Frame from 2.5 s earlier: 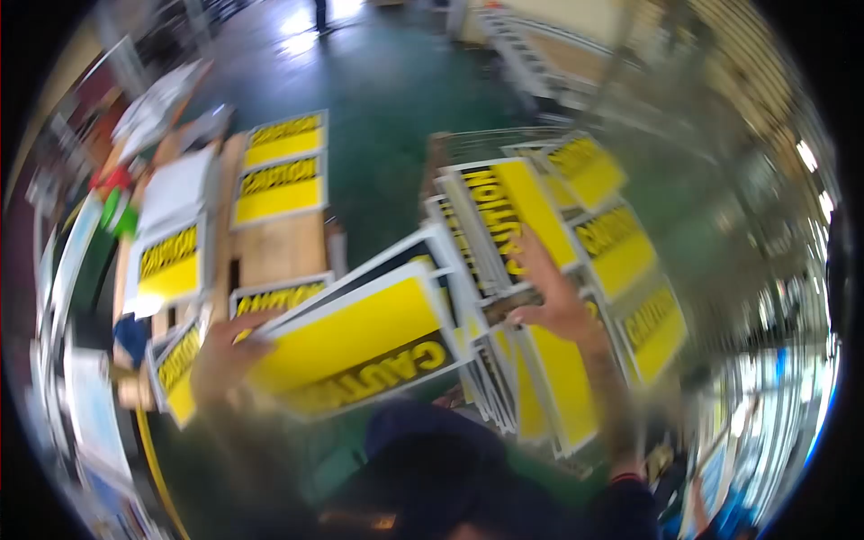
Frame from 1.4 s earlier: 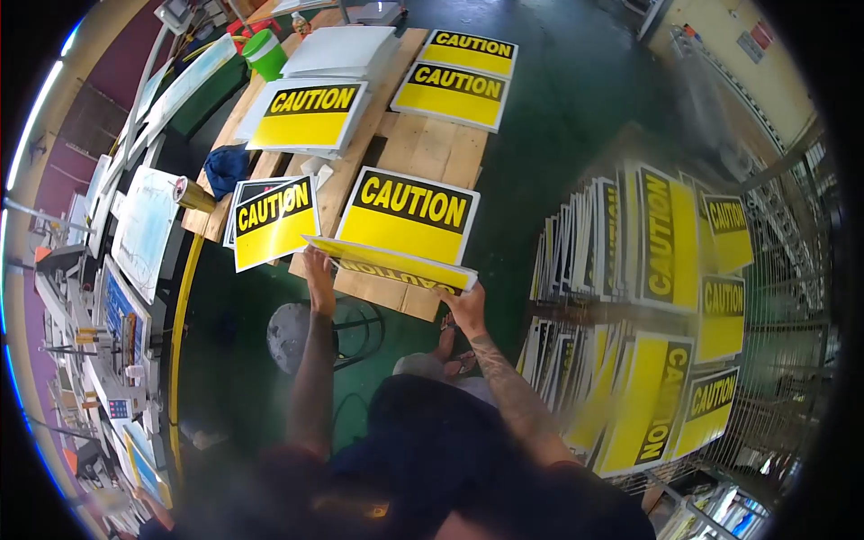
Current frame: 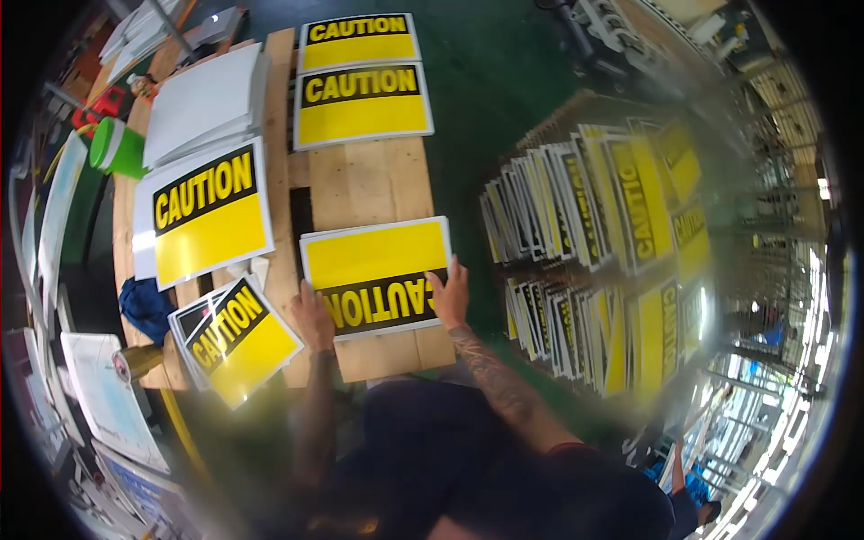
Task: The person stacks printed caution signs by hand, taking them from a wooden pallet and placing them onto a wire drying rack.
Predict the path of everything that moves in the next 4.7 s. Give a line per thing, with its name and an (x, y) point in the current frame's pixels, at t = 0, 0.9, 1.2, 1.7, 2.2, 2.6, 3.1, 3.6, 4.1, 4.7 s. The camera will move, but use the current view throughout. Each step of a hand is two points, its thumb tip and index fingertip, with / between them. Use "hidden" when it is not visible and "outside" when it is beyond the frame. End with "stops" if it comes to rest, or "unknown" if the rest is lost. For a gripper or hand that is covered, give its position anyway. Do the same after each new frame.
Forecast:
bunch of yellow caution signs: (657, 335) (657, 335) (660, 341) (660, 342) (697, 320) (695, 306) (689, 316) (699, 320) (671, 218) (648, 202)
left hand: (322, 295)/(305, 281) (557, 296)/(561, 273) (661, 316)/(672, 296) (662, 316)/(672, 294) (690, 345)/(684, 338) (698, 338)/(682, 325) (686, 339)/(679, 332) (693, 347)/(685, 328) (665, 166)/(655, 148) (676, 251)/(681, 263)
right hand: (429, 273)/(455, 254) (662, 385)/(670, 391) (660, 384)/(665, 389) (668, 385)/(671, 381) (715, 311)/(721, 306) (710, 297)/(717, 297) (703, 304)/(710, 301) (716, 320)/(715, 322) (700, 276)/(698, 271) (647, 161)/(637, 135)

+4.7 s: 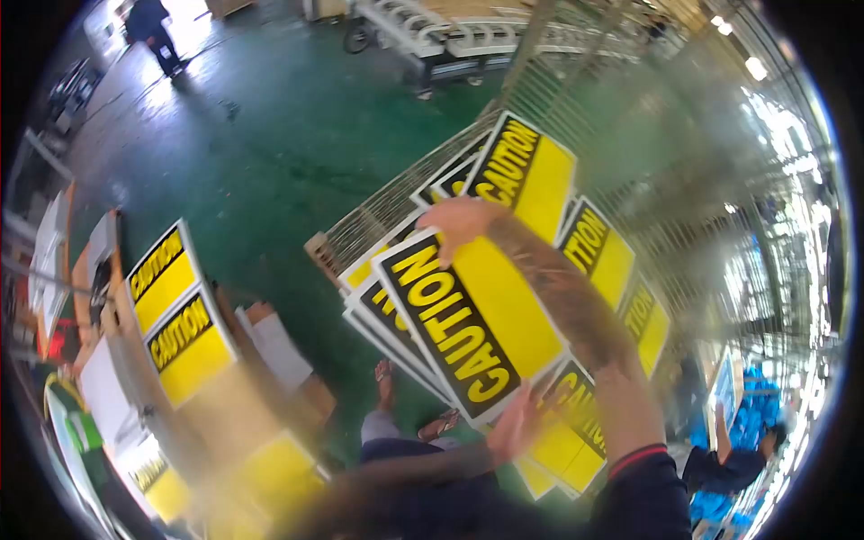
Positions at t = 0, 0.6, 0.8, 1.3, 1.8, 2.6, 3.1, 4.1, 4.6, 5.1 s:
bunch of yellow caution signs: (470, 321) (466, 310) (519, 284) (584, 276) (564, 286) (457, 296) (311, 472) outside (270, 495) (279, 482)
yellow caution sign: (524, 173) (524, 173) (524, 173) (524, 173) (504, 165) hidden hidden hidden hidden hidden
left hand: (527, 381)/(553, 374) (525, 388)/(541, 388) (507, 456)/(525, 451) (486, 190)/(468, 162) (456, 179)/(458, 165) (331, 297)/(366, 282) (250, 527)/(206, 522) outside (246, 516)/(227, 510) (256, 502)/(238, 499)
right hand: (446, 262)/(422, 227) (455, 257)/(440, 222) (547, 231)/(531, 198) (631, 247)/(630, 230) (611, 252)/(615, 230) (530, 262)/(523, 248) (413, 459)/(406, 428) (339, 536)/(341, 520) (291, 490)/(296, 474) (298, 477)/(311, 458)

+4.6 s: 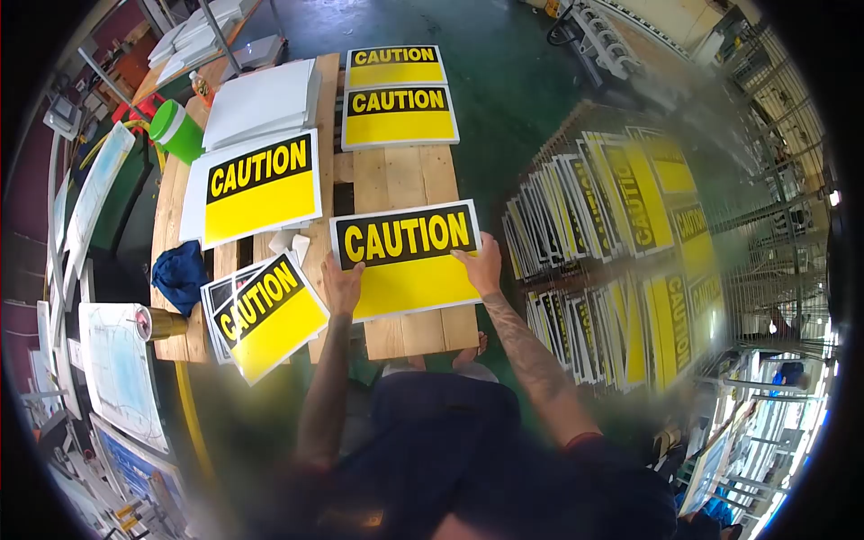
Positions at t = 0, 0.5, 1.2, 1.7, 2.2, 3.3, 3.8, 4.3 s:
bunch of yellow caution signs: (667, 328) (667, 328) (667, 328) (667, 328) (666, 329) (696, 313) (701, 310) (689, 251)
left hand: (362, 265)/(337, 252) (367, 270)/(345, 259) (504, 244)/(485, 216) (646, 250)/(644, 236) (671, 290)/(682, 269) (703, 314)/(697, 316) (706, 309)/(706, 300) (695, 250)/(691, 239)
right hand: (455, 252)/(478, 235) (450, 257)/(480, 242) (652, 341)/(665, 335) (811, 301)/(816, 297) (778, 321)/(786, 318) (716, 284)/(720, 286) (727, 288)/(726, 286) (705, 225)/(710, 229)

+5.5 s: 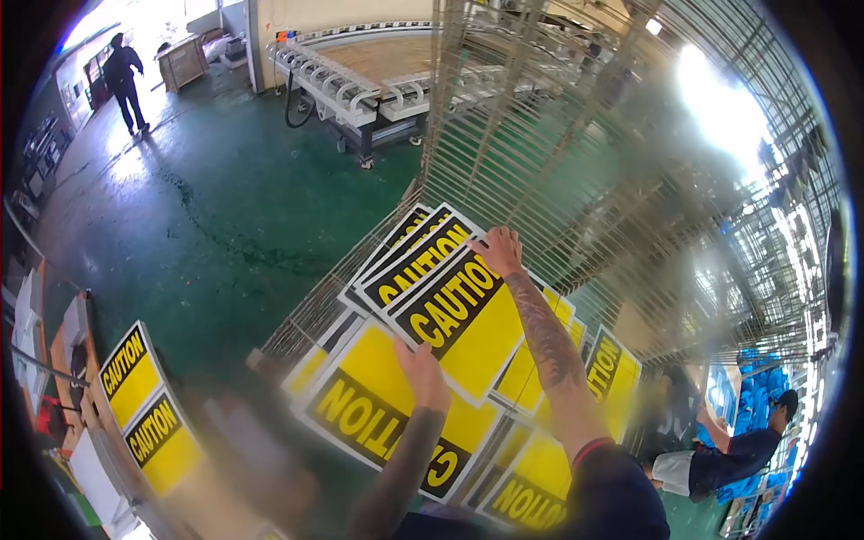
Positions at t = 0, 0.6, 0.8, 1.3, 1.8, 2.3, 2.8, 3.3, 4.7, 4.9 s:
bunch of yellow caution signs: (459, 313) (452, 406) (443, 409) (416, 418) (416, 413) (416, 407) (409, 417) (406, 432) outside outside
left hand: (426, 345)/(407, 325) (405, 470)/(405, 450) (473, 489)/(494, 475) (478, 457)/(509, 446) (487, 462)/(498, 447) (405, 494)/(392, 485) (363, 468)/(346, 448) (393, 466)/(370, 448) outside outside
right hand: (469, 244)/(491, 238) (478, 327)/(472, 297) (412, 366)/(379, 331) (369, 383)/(338, 352) (375, 398)/(337, 359) (369, 388)/(341, 327) (407, 381)/(428, 336) (397, 404)/(412, 354) outside outside

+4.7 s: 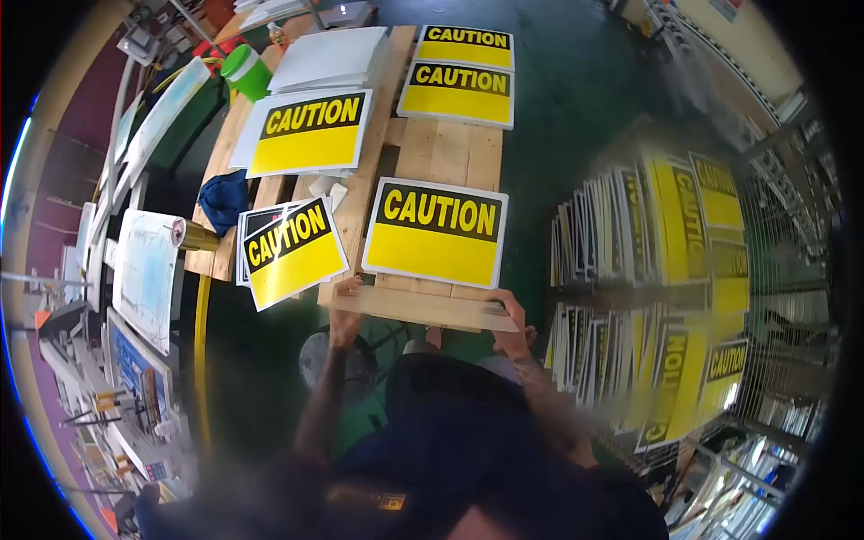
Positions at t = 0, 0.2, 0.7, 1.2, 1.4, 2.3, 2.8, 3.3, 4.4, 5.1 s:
bunch of yellow caution signs: (425, 309) (423, 312) (427, 250) (434, 231) stops
bunch of yellow caution signs: (675, 382) (675, 382) (675, 382) (675, 382) (675, 382) (675, 382) (677, 385) (713, 386) (718, 281) (709, 198)
left hand: (368, 297)/(358, 286) (374, 302)/(362, 282) (373, 257)/(355, 239) (391, 234)/(370, 218) (391, 232)/(371, 220) (651, 300)/(655, 291) (678, 348)/(695, 322) (735, 352)/(733, 347) (736, 250)/(734, 238) (710, 166)/(703, 159)
right hand: (481, 315)/(487, 298) (478, 317)/(485, 299) (472, 274)/(494, 260) (475, 245)/(506, 226) (474, 243)/(507, 229) (779, 402)/(791, 403) (797, 401)/(808, 399) (723, 417)/(720, 417) (728, 308)/(728, 323) (725, 225)/(723, 235)

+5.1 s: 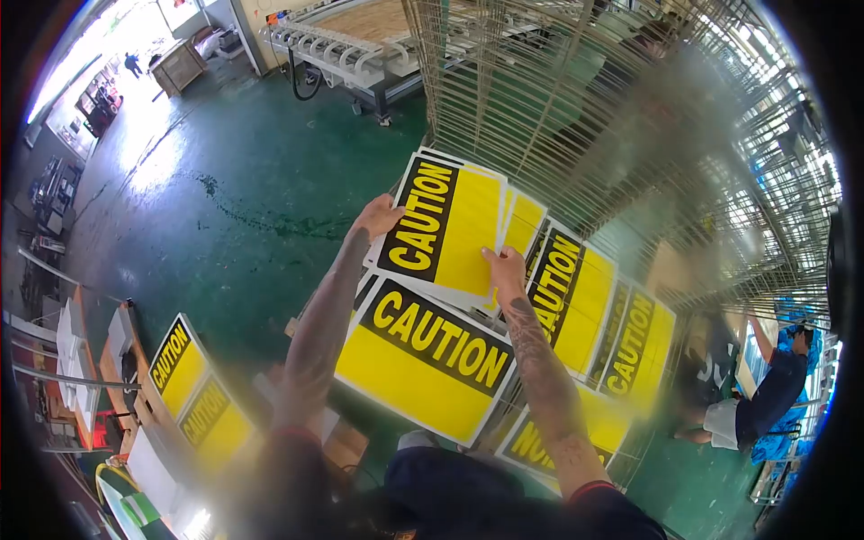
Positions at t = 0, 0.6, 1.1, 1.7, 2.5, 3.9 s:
bunch of yellow caution signs: (443, 227) (381, 348) hidden hidden outside outside
yellow caution sign: (423, 359) (464, 376) (451, 313) (453, 470) hidden hidden
left hand: (403, 212)/(392, 207) (339, 365)/(329, 327) unknown
right hand: (484, 249)/(495, 252) (470, 357)/(484, 320) (521, 344)/(519, 329) (567, 481)/(551, 461) outside outside

